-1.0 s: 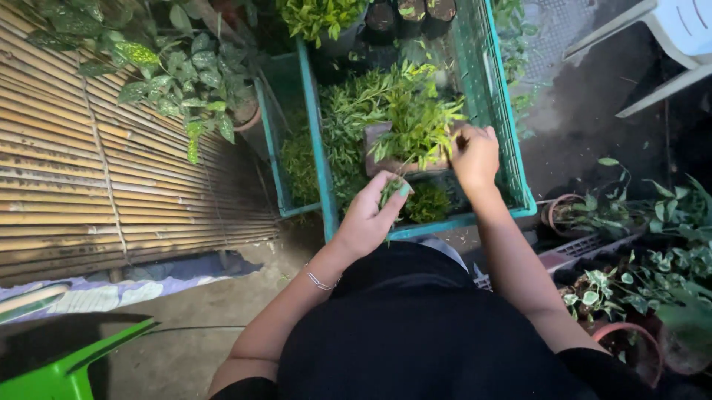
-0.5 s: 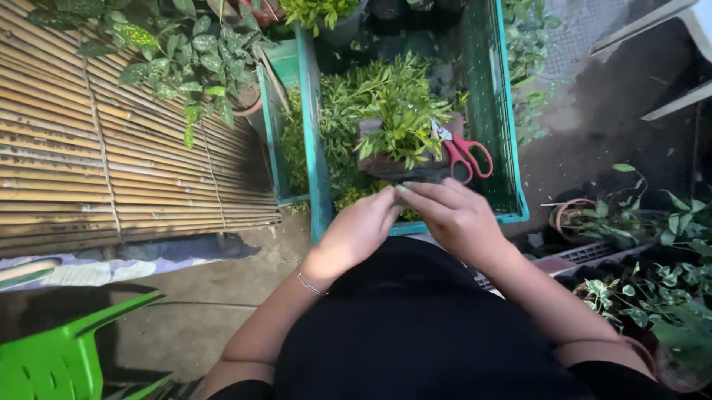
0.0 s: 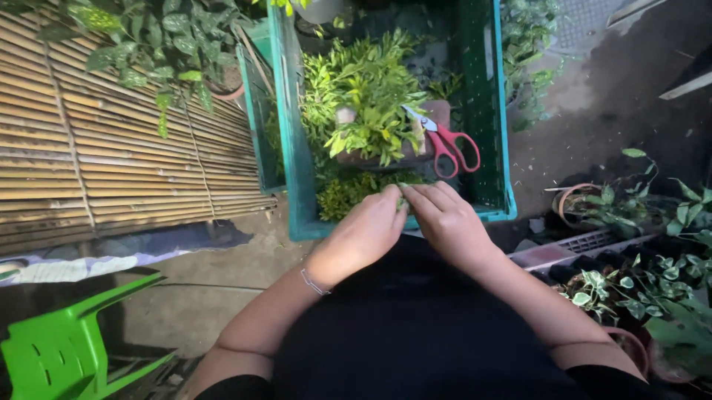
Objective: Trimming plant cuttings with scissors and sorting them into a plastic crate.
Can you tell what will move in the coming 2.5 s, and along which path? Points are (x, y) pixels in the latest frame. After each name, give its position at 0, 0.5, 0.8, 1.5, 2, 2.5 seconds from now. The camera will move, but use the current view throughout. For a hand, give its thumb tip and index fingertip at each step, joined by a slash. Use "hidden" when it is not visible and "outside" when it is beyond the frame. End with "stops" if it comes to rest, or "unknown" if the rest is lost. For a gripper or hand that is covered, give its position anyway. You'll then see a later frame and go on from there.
small bunch of green cuttings: (400, 201) (488, 138) (465, 114) (425, 119) (412, 123) (415, 115)
bunch of leafy yellow-green cuttings: (376, 122) (376, 122) (369, 103) (375, 108) (377, 120) (371, 113)
left hand: (405, 210)/(396, 201) (395, 169)/(343, 78) (366, 124)/(362, 80) (364, 128)/(365, 78) (363, 144)/(364, 83) (366, 136)/(359, 82)
right hand: (415, 209)/(404, 183) (446, 149)/(444, 143) (426, 125)/(433, 115) (414, 123)/(432, 106) (401, 133)/(405, 111) (413, 127)/(413, 114)

